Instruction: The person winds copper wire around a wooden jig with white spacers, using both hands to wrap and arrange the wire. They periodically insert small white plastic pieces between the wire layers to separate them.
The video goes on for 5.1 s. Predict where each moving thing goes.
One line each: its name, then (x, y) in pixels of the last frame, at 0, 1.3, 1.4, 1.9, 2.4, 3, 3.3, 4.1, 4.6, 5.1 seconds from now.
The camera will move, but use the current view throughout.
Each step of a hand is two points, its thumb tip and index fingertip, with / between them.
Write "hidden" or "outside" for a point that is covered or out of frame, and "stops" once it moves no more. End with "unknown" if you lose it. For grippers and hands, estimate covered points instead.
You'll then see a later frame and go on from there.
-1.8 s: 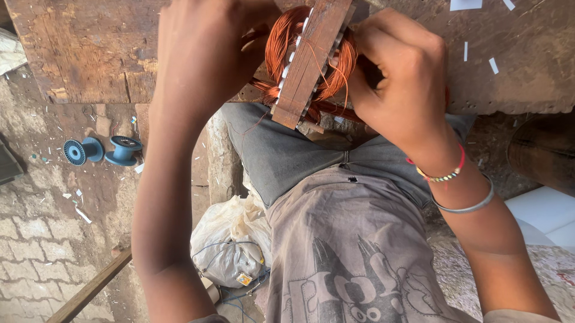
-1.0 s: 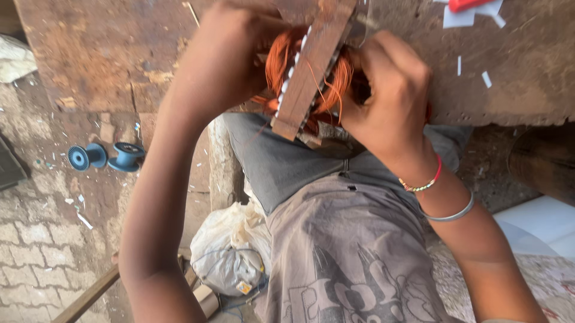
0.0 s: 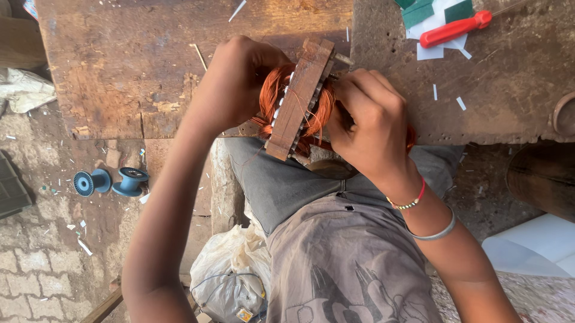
long loop of copper wire: (411, 137) (404, 128) (409, 125) (397, 120) (395, 121) (394, 119) (394, 119) (386, 120) (380, 132) (390, 150)
left hand: (290, 80)/(291, 70) (254, 106)/(276, 91) (261, 112)/(276, 101) (263, 116)/(275, 107) (257, 111)/(270, 95) (257, 107)/(280, 83) (262, 107)/(284, 91) (259, 113)/(271, 106) (247, 129)/(246, 114) (261, 182)/(260, 175)
right hand: (341, 104)/(337, 92) (329, 132)/(333, 128) (329, 128)/(333, 126) (328, 130)/(331, 118) (326, 128)/(331, 119) (324, 129)/(328, 118) (324, 129)/(324, 117) (326, 135)/(324, 129) (403, 137)/(404, 130) (505, 71)/(499, 32)

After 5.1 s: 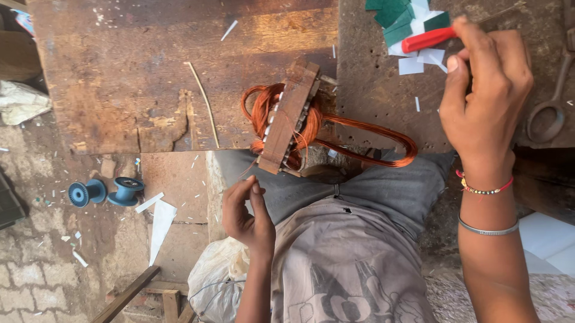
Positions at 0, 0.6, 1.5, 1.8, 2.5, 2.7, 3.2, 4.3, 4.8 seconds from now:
brown stator core with copper windings: (287, 116) (287, 116) (287, 116) (287, 116) (288, 110) (294, 111) (296, 107) (290, 106) (289, 105)
dark green insulation paper piece: (437, 22) (438, 23) (337, 213) (331, 215) hidden hidden hidden hidden hidden
green insulation paper piece: (390, 13) (390, 13) (390, 13) (390, 13) (390, 13) (390, 13) (390, 13) (390, 13) (426, 8)
left hand: (252, 187)/(251, 180) (277, 193)/(276, 186) (334, 222)/(331, 204) (328, 214)/(331, 204) (244, 106)/(255, 82) (262, 99)/(275, 81) (267, 97)/(272, 86) (262, 99)/(267, 92) (232, 93)/(231, 87)
right hand: (469, 75)/(460, 40) (455, 19)/(459, 15) (353, 205)/(351, 208) (346, 213)/(342, 206) (322, 113)/(318, 106) (317, 120)/(322, 112) (327, 112)/(327, 106) (403, 13)/(397, 9) (445, 14)/(447, 11)

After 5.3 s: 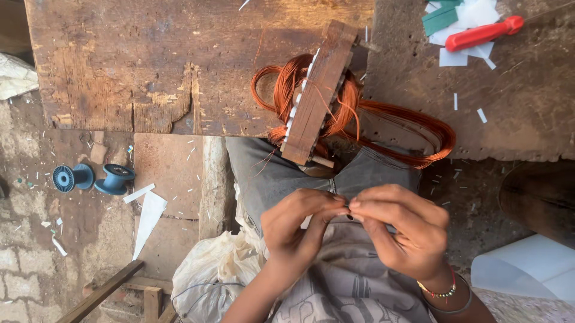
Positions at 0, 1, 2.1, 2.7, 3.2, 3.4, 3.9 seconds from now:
brown stator core with copper windings: (318, 92) (315, 102) (310, 105) stops
long loop of copper wire: (404, 134) (404, 134) (404, 134) (400, 149) (391, 141) (389, 139) (384, 139)
left hand: (338, 209)/(339, 202) (265, 137)/(280, 113) (260, 132)/(275, 113) (310, 166)/(257, 117) (315, 170)/(257, 118) stops
right hand: (364, 209)/(360, 203) (337, 141)/(340, 132) (333, 136)/(330, 125) (326, 144)/(330, 138) (291, 153)/(321, 123) (297, 144)/(323, 130) (304, 146)/(316, 135)

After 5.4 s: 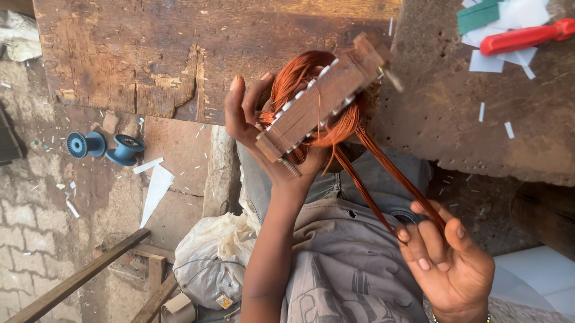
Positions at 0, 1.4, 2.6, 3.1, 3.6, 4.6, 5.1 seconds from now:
brown stator core with copper windings: (322, 98) (329, 95) (329, 95) (329, 95) (329, 95) (330, 89) (333, 84)
long loop of copper wire: (388, 187) (387, 179) (414, 208) (425, 177) (378, 166) (476, 104) (388, 98)
left hand: (332, 122)/(238, 90) (284, 21)/(263, 5) (383, 226)/(386, 212) (378, 170)/(365, 159) (360, 167)/(346, 150) (320, 86)/(327, 81) (316, 91)/(322, 88)
right hand: (464, 220)/(417, 206) (466, 211)/(428, 204) (429, 256)/(426, 229) (454, 153)/(452, 130) (403, 130)/(393, 126) (396, 93)/(389, 78) (432, 84)/(413, 54)

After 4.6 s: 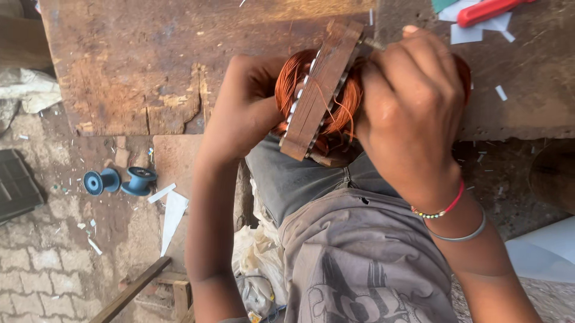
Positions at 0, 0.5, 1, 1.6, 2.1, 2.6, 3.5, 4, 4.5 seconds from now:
long loop of copper wire: (456, 81) (373, 88) (363, 103) hidden hidden hidden hidden hidden hidden
left hand: (309, 87)/(315, 82) (308, 93)/(313, 90) (289, 93)/(296, 85) (296, 91)/(302, 77) (288, 88)/(303, 61) (295, 92)/(305, 65) (300, 93)/(309, 57) (297, 95)/(306, 73) (292, 85)/(303, 60)
right hand: (381, 83)/(370, 69) (410, 68)/(388, 44) (402, 79)/(393, 74) (376, 87)/(363, 70) (379, 74)/(367, 68) (361, 70)/(360, 63) (367, 77)/(360, 67) (365, 79)/(360, 70) (358, 75)/(358, 67)

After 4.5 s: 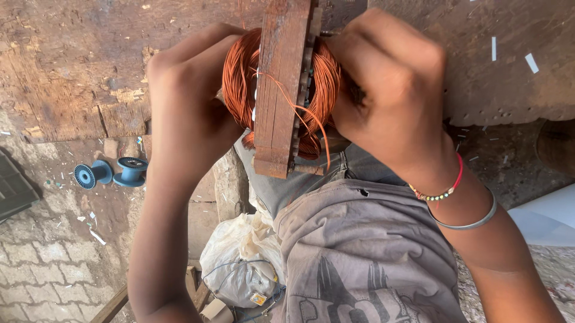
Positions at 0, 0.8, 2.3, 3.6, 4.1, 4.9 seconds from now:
white insulation paper square: hidden hidden (477, 45) (364, 181) hidden hidden
left hand: (251, 81)/(259, 49) (251, 68)/(254, 52) (199, 164)/(196, 161) (272, 224)/(269, 222) (268, 62)/(271, 52) (173, 98)/(185, 69)
right hand: (335, 62)/(332, 52) (346, 72)/(337, 59) (489, 95)/(483, 59) (376, 180)/(377, 173) (328, 74)/(338, 69) (362, 102)/(366, 63)

